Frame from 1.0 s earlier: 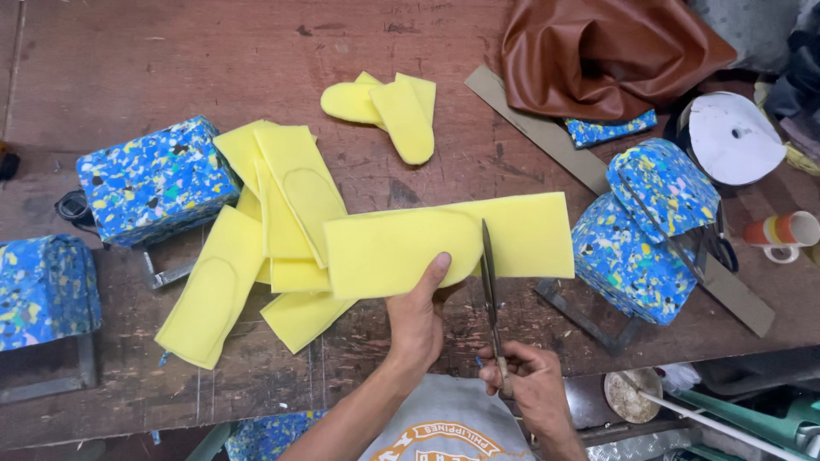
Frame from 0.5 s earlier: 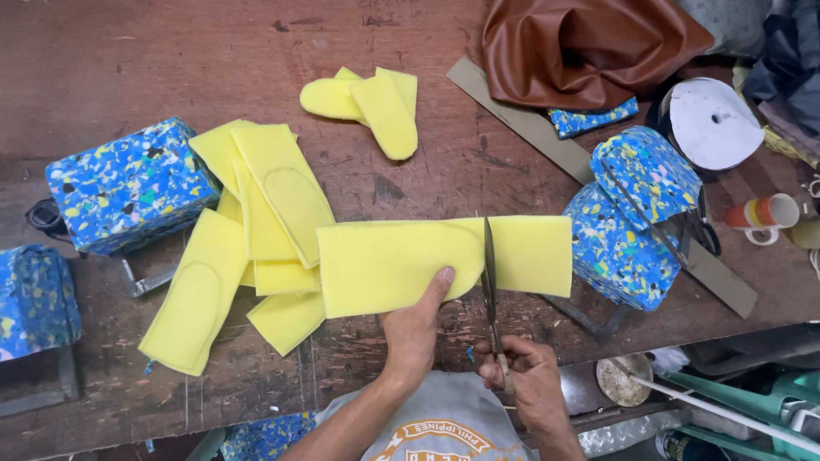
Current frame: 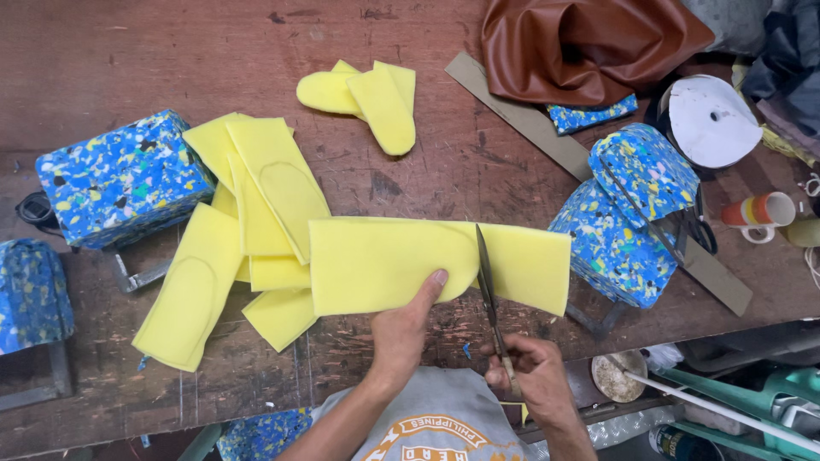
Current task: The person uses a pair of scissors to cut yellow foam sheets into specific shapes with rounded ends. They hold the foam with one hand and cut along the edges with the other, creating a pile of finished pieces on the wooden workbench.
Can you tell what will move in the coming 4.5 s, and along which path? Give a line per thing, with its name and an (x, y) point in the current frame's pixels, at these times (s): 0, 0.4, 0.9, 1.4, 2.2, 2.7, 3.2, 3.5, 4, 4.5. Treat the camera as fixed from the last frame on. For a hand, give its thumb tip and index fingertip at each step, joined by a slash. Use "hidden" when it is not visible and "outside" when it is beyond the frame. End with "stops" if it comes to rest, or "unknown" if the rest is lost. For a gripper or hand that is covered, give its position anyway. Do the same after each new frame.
metal scissors: (493, 318) (498, 316) (501, 314) (505, 325) (499, 332) (488, 334) (492, 333) (491, 334) (491, 341) (491, 340)
yellow foam offcut: (529, 268) (538, 270) (535, 275) (532, 284) (455, 318) stops
left hand: (439, 279)/(436, 276) (448, 280)/(447, 274) (446, 283)/(444, 278) (439, 293)/(436, 286) (427, 285)/(418, 262) (429, 296)/(424, 274) (432, 298)/(427, 278) (427, 300)/(423, 283) (420, 304)/(413, 276) (420, 317)/(415, 282)
right hand: (485, 376)/(486, 352) (488, 374)/(488, 349) (497, 377)/(498, 356) (505, 387)/(504, 361) (498, 393)/(493, 364) (491, 398)/(482, 366) (489, 394)/(486, 366) (496, 396)/(491, 368) (498, 400)/(496, 378) (496, 396)/(495, 379)

